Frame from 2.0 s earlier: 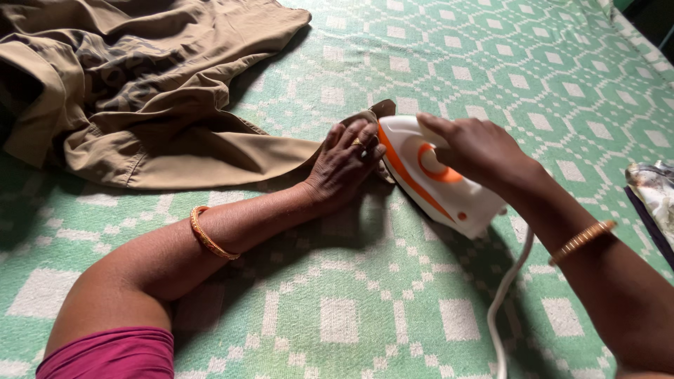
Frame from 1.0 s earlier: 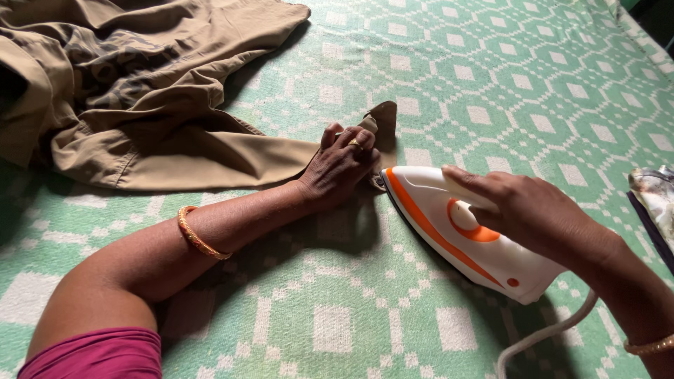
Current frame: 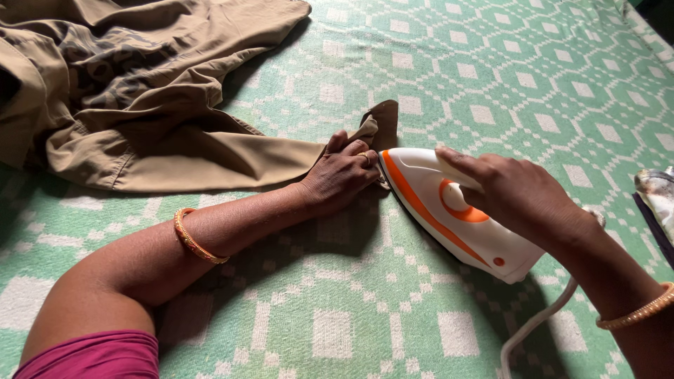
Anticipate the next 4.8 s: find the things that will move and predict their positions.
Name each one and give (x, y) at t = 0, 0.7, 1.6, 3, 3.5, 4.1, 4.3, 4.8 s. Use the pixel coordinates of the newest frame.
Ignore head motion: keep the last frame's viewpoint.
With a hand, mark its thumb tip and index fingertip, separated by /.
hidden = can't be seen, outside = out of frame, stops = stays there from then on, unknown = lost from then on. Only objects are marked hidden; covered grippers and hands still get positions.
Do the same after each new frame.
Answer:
white and orange clothes iron: (458, 214) (454, 208) (449, 213) (454, 187) (546, 185) (560, 162) stops
brown long-sleeved shirt: (147, 92) (146, 92) (145, 92) (139, 89) (156, 94) (159, 73) (164, 74) (158, 88)
left hand: (370, 180)/(374, 177) (370, 180)/(376, 178) (369, 181)/(373, 178) (372, 180)/(374, 179) (395, 108)/(389, 89) (437, 56)/(438, 29) (457, 192)/(442, 184) (407, 125)/(401, 122)
right hand: (461, 195)/(434, 153) (464, 184)/(437, 149) (456, 193)/(433, 149) (462, 164)/(443, 125) (468, 152)/(459, 132) (436, 21)/(433, 16) (473, 60)/(463, 61) (405, 211)/(400, 167)

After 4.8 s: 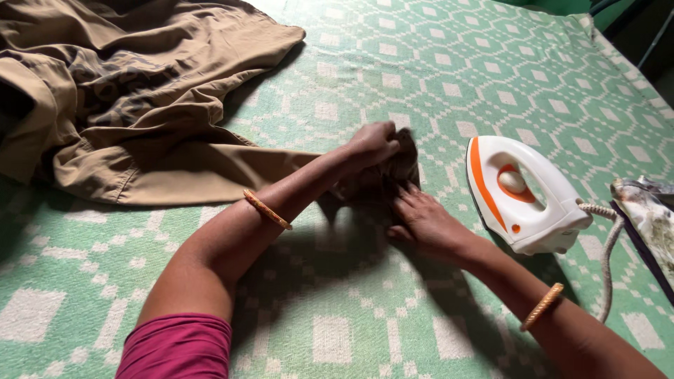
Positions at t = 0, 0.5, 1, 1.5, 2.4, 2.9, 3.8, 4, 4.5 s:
white and orange clothes iron: (523, 195) (523, 195) (523, 195) (523, 195) (523, 195) (504, 208) (424, 239) (446, 287) (432, 228)
left hand: (394, 146)/(388, 142) (381, 133)/(375, 134) (391, 125)/(386, 119) (397, 211)/(399, 203) (387, 223)/(388, 220) (358, 211)/(363, 200) (362, 216)/(372, 209) (358, 225)/(365, 219) (355, 221)/(364, 218)
right hand: (389, 232)/(385, 189) (411, 183)/(391, 171) (394, 212)/(376, 201) (398, 144)/(408, 130) (404, 194)/(382, 172) (510, 194)/(520, 147) (456, 219)/(433, 177) (482, 282)/(445, 228) (460, 187)/(427, 155)

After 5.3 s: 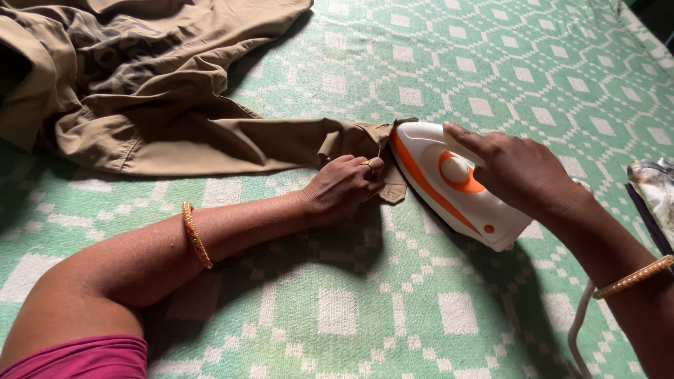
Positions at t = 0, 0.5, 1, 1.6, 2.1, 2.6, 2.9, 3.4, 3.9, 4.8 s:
white and orange clothes iron: (459, 184) (478, 252) (461, 192) (465, 223) (461, 178) (463, 177) (480, 226) (485, 233) (480, 220) (476, 207)
left hand: (373, 192)/(378, 188) (376, 199)/(379, 193) (373, 196)/(374, 188) (372, 201)/(375, 196) (375, 203)/(377, 198) (374, 203)/(383, 196) (368, 199)/(383, 184) (368, 196)/(371, 191) (364, 196)/(371, 186) (372, 190)/(388, 170)
right hand: (480, 159)/(446, 125) (514, 248)/(466, 196) (483, 173)/(448, 137) (496, 207)/(452, 163) (484, 156)/(453, 123) (448, 164)/(439, 116) (465, 221)/(440, 172) (474, 232)/(446, 182) (475, 221)/(446, 169) (466, 204)/(445, 157)

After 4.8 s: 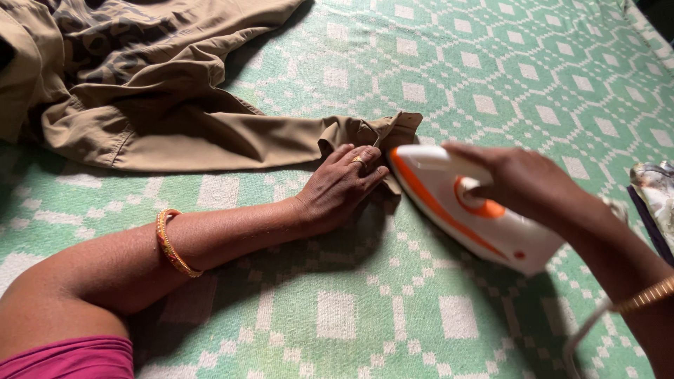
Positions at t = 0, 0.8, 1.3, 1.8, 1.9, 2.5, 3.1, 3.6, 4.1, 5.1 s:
white and orange clothes iron: (475, 207) (464, 152) (502, 167) (484, 178) (487, 194) (481, 180) (486, 156) (466, 186) (500, 178) (539, 167)
brown long-sleeved shirt: (142, 71) (141, 66) (139, 69) (138, 66) (140, 67) (145, 66) (142, 64) (141, 65) (121, 64) (296, 79)
left hand: (368, 187)/(386, 167) (387, 153)/(387, 166) (382, 165)/(391, 165) (380, 185)/(385, 179) (385, 188)/(389, 179) (379, 182)/(396, 164) (345, 118)/(339, 92) (349, 119)/(347, 95) (239, 107)/(217, 66) (347, 235)/(389, 208)
right hand: (462, 204)/(443, 155) (448, 155)/(436, 109) (480, 170)/(468, 118) (460, 184)/(443, 136) (455, 197)/(430, 147) (460, 179)/(447, 132) (455, 157)/(440, 105) (445, 182)/(428, 140) (496, 160)/(499, 115) (532, 135)/(537, 118)

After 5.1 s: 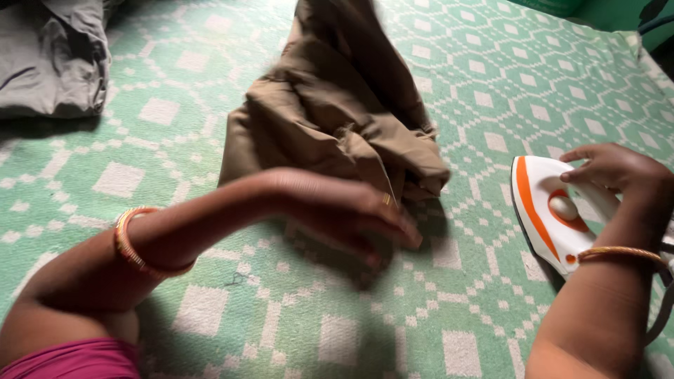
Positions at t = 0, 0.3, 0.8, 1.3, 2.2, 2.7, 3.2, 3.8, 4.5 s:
white and orange clothes iron: (567, 213) (625, 211) stops
brown long-sleeved shirt: (332, 116) (342, 111) (340, 110) (343, 109) (336, 131) (336, 117) (335, 100) (321, 122) (325, 103)
left hand: (372, 265)/(414, 242) (377, 264)/(398, 251) (425, 236)/(431, 217) (406, 173)/(427, 151) (275, 129)/(287, 94) (377, 200)/(383, 199) (287, 63)/(270, 69) (354, 253)/(339, 247) (341, 162)/(352, 150)
right hand: (560, 176)/(566, 160) (531, 121)/(534, 106) (327, 106)/(323, 69) (485, 37)/(477, 20) (515, 8)/outside (518, 13)/(506, 5) (482, 45)/(464, 41) (390, 94)/(380, 89) (587, 68)/(583, 63)

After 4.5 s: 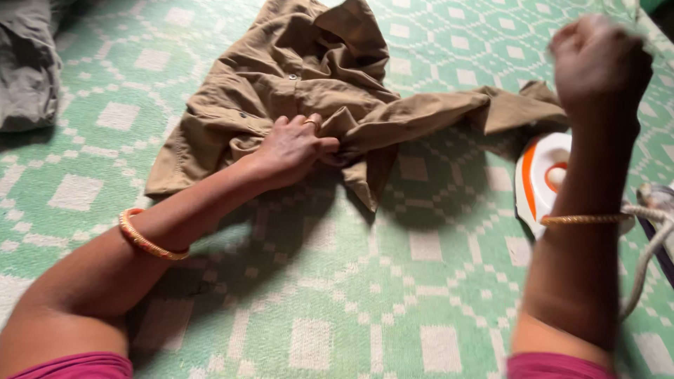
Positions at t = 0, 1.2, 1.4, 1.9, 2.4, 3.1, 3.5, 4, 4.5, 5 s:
brown long-sleeved shirt: (300, 100) (227, 118) (230, 116) (243, 125) (229, 128) (226, 127) (228, 122) (228, 126) (234, 135) (230, 129)
left hand: (325, 158)/(336, 146) (286, 161)/(296, 165) (328, 91)/(332, 87) (285, 65)/(292, 40) (234, 215)/(230, 153) (444, 121)/(430, 116) (501, 114)/(494, 115) (445, 135)/(440, 131) (346, 176)/(339, 143) (232, 136)/(222, 112)
right hand: (572, 42)/(568, 37) (541, 139)/(522, 133) (517, 128)/(509, 121) (504, 143)/(514, 131) (515, 171)/(528, 146) (525, 121)/(522, 92) (536, 133)/(541, 102) (508, 138)/(515, 138) (395, 169)/(404, 140) (460, 165)/(481, 136)

